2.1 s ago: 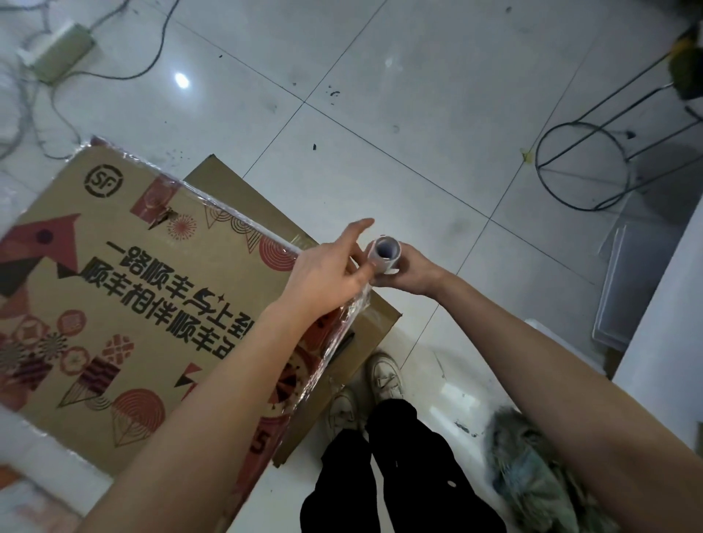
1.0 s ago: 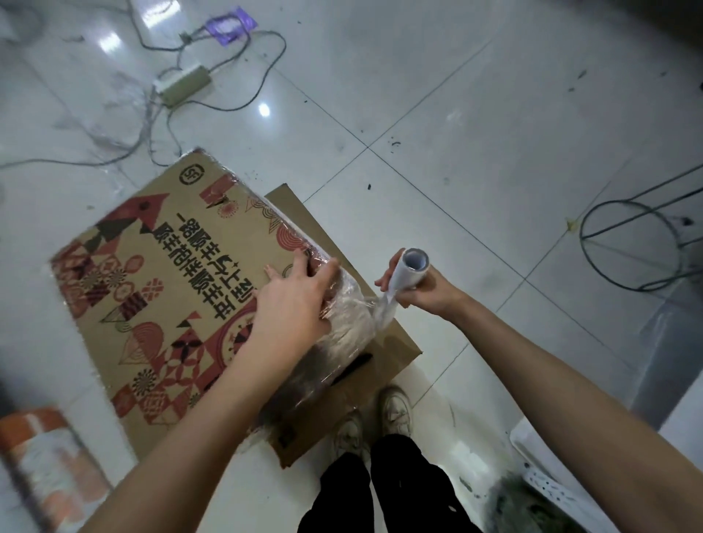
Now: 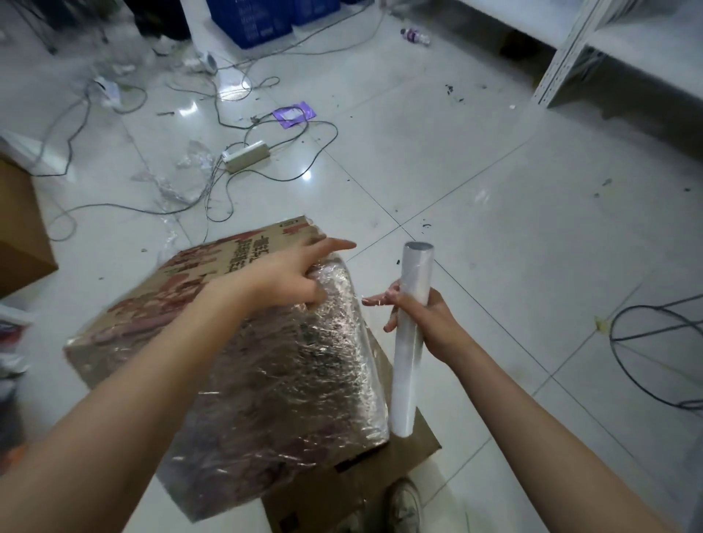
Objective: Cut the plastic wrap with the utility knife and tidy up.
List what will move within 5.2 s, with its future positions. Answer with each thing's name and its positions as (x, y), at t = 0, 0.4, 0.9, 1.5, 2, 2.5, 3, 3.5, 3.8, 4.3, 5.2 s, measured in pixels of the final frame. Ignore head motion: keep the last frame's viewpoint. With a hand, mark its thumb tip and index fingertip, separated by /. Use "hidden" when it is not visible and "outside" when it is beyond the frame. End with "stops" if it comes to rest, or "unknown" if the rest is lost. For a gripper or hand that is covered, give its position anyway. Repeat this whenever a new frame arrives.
printed cardboard box wrapped in film: (242, 363) (233, 350) (227, 344) (228, 347) stops
roll of plastic wrap: (410, 339) (404, 323) (405, 312) (420, 329) (423, 341) (430, 347) (439, 353) (448, 359) (457, 366) (438, 358) (467, 362)
left hand: (325, 297)/(359, 241) (346, 270)/(355, 261) (347, 237)/(345, 239) (358, 245)/(344, 250) (356, 244)/(342, 251) (356, 242)/(342, 247) (356, 241)/(343, 247) (355, 237)/(340, 243) stops
right hand: (384, 294)/(386, 295) (376, 267)/(384, 290) (373, 262)/(384, 270) (427, 254)/(414, 279) (445, 270)/(427, 290) (457, 276)/(438, 286) (475, 288)/(454, 298) (494, 299)/(467, 313) (506, 312)/(482, 324) (474, 304)/(462, 309) (493, 316)/(480, 327)

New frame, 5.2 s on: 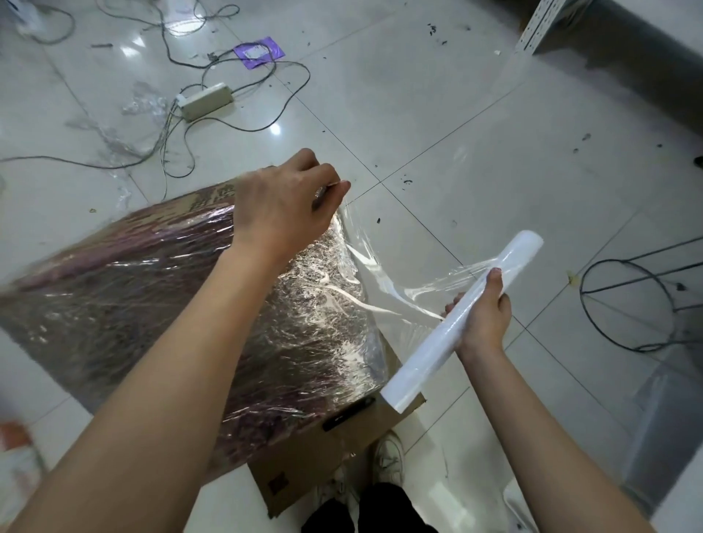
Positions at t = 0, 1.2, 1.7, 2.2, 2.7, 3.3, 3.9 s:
printed cardboard box wrapped in film: (196, 319) (204, 325) (205, 321) (207, 315) (211, 316) (203, 317) (201, 320)
roll of plastic wrap: (462, 321) (491, 344) (460, 339) (449, 321) (467, 329) (490, 347) (494, 365)
left hand: (346, 175)/(327, 186) (347, 173)/(328, 183) (339, 165)/(323, 171) (339, 161)/(323, 169) (342, 164)/(325, 173) (338, 160)/(322, 170) (342, 168)/(327, 182)
right hand: (492, 271)/(476, 284) (521, 298)/(495, 313) (481, 301)/(457, 314) (463, 293)/(444, 304) (482, 304)/(459, 319) (510, 326)/(482, 328) (508, 352)/(495, 364)

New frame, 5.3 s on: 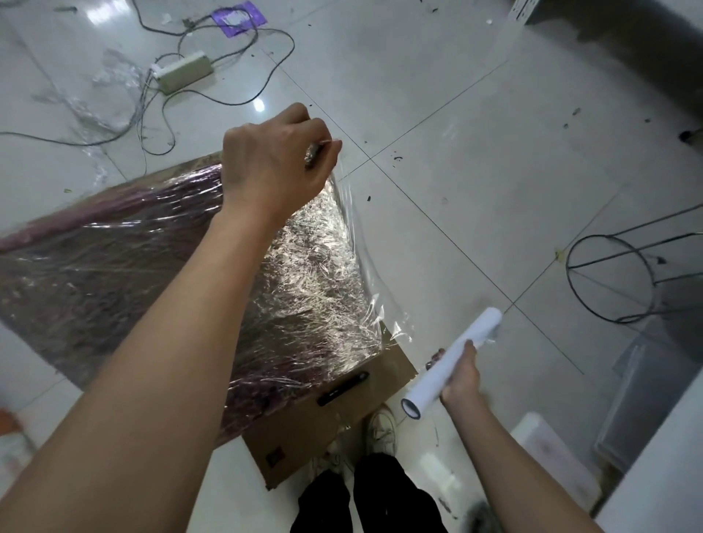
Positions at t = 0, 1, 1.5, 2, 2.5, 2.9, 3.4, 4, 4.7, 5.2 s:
printed cardboard box wrapped in film: (196, 297) (200, 274) (196, 298) (196, 303) (189, 308) (190, 302) (194, 297) stops
roll of plastic wrap: (451, 363) (333, 418) (333, 420) (328, 411) stops
left hand: (336, 131)/(317, 143) (327, 114)/(310, 95) (339, 133)/(325, 124) (338, 136)/(323, 135) (336, 140)/(318, 155) (337, 138)/(317, 154) (342, 132)/(324, 142) (329, 133)/(321, 141) (328, 138)/(318, 141) (324, 137)/(316, 138)
right hand: (463, 340)/(444, 351) (335, 413)/(339, 419) (326, 418)/(345, 422) (349, 405)/(354, 417) (407, 385)/(405, 381) (365, 283)/(368, 265) (380, 267)/(378, 271) (371, 270)/(372, 275) (364, 271)/(359, 279) (328, 211)/(339, 176)

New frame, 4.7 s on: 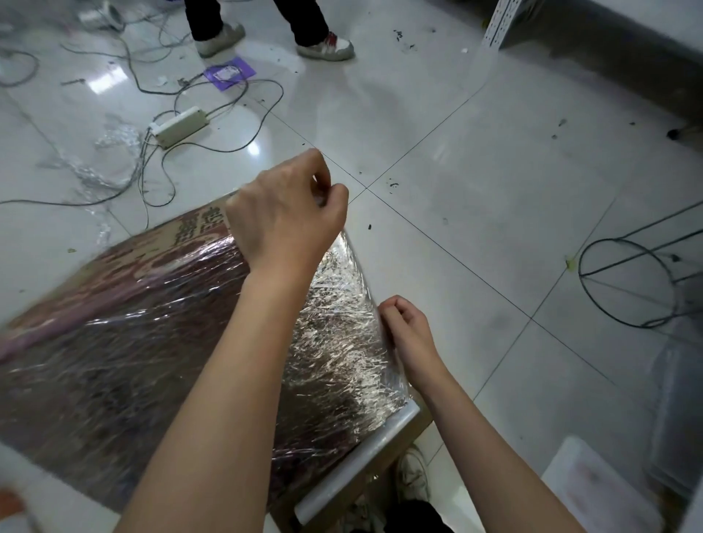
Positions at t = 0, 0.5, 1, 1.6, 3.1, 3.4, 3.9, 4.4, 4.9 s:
printed cardboard box wrapped in film: (209, 357) (206, 359) (218, 351) (211, 347) (180, 345) (183, 356) (204, 361) (200, 373) (209, 361)
left hand: (330, 177)/(319, 181) (325, 177)/(317, 179) (318, 161)/(310, 164) (316, 155)/(308, 159) (284, 159)/(302, 158) (316, 158)/(304, 141) unknown
right hand: (378, 307)/(374, 317) (337, 252)/(344, 214) (418, 327)/(394, 312) (406, 372)/(393, 362) (308, 288)/(344, 232) (319, 303)/(340, 255) (328, 315)/(342, 267) (342, 262)/(315, 278) (349, 354)/(337, 358)

